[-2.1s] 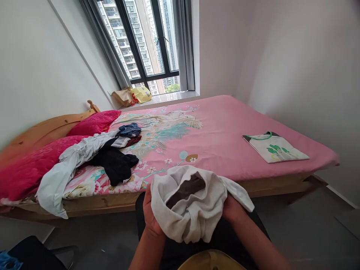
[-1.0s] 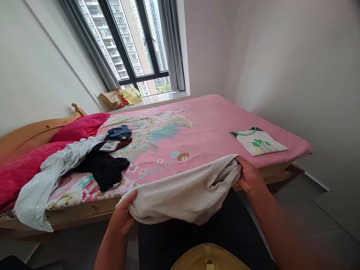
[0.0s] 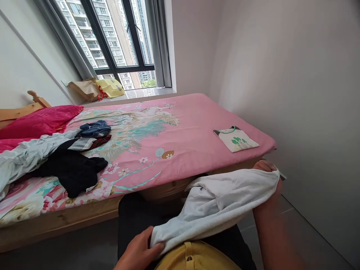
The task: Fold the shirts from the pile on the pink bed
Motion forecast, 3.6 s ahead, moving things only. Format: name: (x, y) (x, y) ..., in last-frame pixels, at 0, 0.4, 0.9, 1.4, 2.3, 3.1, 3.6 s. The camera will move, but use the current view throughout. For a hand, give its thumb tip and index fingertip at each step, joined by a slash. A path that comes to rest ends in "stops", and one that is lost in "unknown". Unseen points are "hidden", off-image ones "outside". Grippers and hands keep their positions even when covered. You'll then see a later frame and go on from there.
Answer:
white long-sleeved shirt: (217, 204) (223, 209) (208, 209) (187, 198) (167, 196) (182, 207) (169, 203)
left hand: (162, 240)/(160, 235) (190, 210)/(190, 184) (199, 201)/(203, 181) (171, 175)/(169, 180) (127, 180)/(127, 186) (170, 214)/(170, 189) (140, 179)/(139, 192)
right hand: (274, 173)/(264, 174) (255, 163)/(258, 178) (223, 163)/(219, 176) (205, 157)/(201, 164) (200, 157)/(200, 166) (193, 167)/(196, 173) (196, 190)/(195, 185)

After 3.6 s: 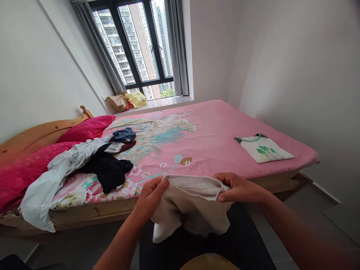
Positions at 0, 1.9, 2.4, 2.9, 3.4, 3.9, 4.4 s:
white long-sleeved shirt: (191, 206) (146, 141) (184, 143) (198, 151) stops
left hand: (167, 180)/(164, 192) (89, 125)/(92, 134) (202, 120)/(208, 118) (183, 184)/(183, 189) (180, 175)/(178, 175) (182, 177)/(180, 176) (179, 181)/(180, 176)
right hand: (219, 197)/(217, 192) (168, 100)/(171, 99) (201, 104)/(202, 104) (250, 163)/(252, 166) (235, 163)/(240, 159) (236, 162)/(239, 159) (223, 162)/(223, 158)

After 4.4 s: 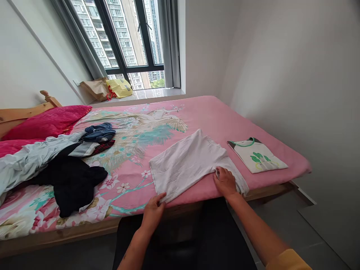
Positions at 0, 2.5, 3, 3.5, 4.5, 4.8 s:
white long-sleeved shirt: (190, 164) hidden hidden (199, 231) (177, 165) (175, 173)

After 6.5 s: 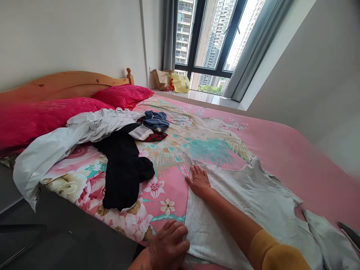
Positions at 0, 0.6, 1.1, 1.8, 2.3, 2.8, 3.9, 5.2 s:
white long-sleeved shirt: (250, 210) (256, 210) (248, 215) (268, 230) (257, 222) (253, 218) (258, 223) (281, 266)
left hand: (184, 248)/(187, 249) (186, 244)/(191, 244) (189, 240)/(194, 239) (190, 238)/(195, 234) (191, 239)/(196, 236) (191, 239)/(196, 236) (194, 248)/(197, 242) outside/(186, 265)
right hand: (187, 176)/(192, 167) (198, 174)/(206, 165) (317, 237)/(302, 224) outside (333, 240)/(326, 246) (330, 237)/(326, 238) outside unknown

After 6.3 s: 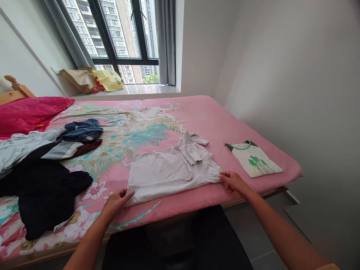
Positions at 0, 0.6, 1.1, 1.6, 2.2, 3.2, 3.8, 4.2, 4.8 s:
white long-sleeved shirt: (174, 171) (177, 170) (177, 176) (178, 176) (174, 174) (176, 170) (185, 170) (185, 167) (184, 166)
left hand: (135, 191)/(133, 193) (133, 193)/(126, 204) (128, 201)/(125, 210) (127, 204)/(123, 201) (190, 216)/(190, 197) (178, 186)/(176, 180) (192, 149)/(194, 151) (173, 121)/(172, 124) (175, 119)/(174, 121)
right hand: (219, 176)/(220, 175) (218, 175)/(220, 179) (222, 178)/(223, 183) (222, 178)/(225, 176) (191, 167)/(194, 171) (227, 184)/(226, 182) (227, 182)/(223, 178) (228, 181)/(226, 183) (224, 177)/(226, 181)

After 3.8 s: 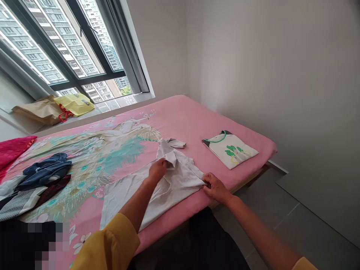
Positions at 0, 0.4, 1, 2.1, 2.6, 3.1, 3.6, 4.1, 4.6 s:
white long-sleeved shirt: (160, 187) (157, 187) (157, 184) (151, 195) (152, 194) (152, 195) (150, 194) (151, 192) (148, 196)
left hand: (165, 162)/(168, 162) (133, 140)/(136, 143) (139, 135)/(140, 137) (101, 251)/(112, 234) (99, 244)/(101, 241) (99, 246)/(97, 237) (137, 246)/(145, 231) (140, 233)/(141, 215) (150, 243)/(150, 221)
right hand: (205, 187)/(201, 184) (206, 185)/(205, 188) (202, 182)/(206, 185) (172, 196)/(164, 195) (169, 193)/(169, 190) (175, 196)/(175, 196) (168, 193)/(168, 190) (177, 202)/(175, 195) (165, 205)/(159, 201)

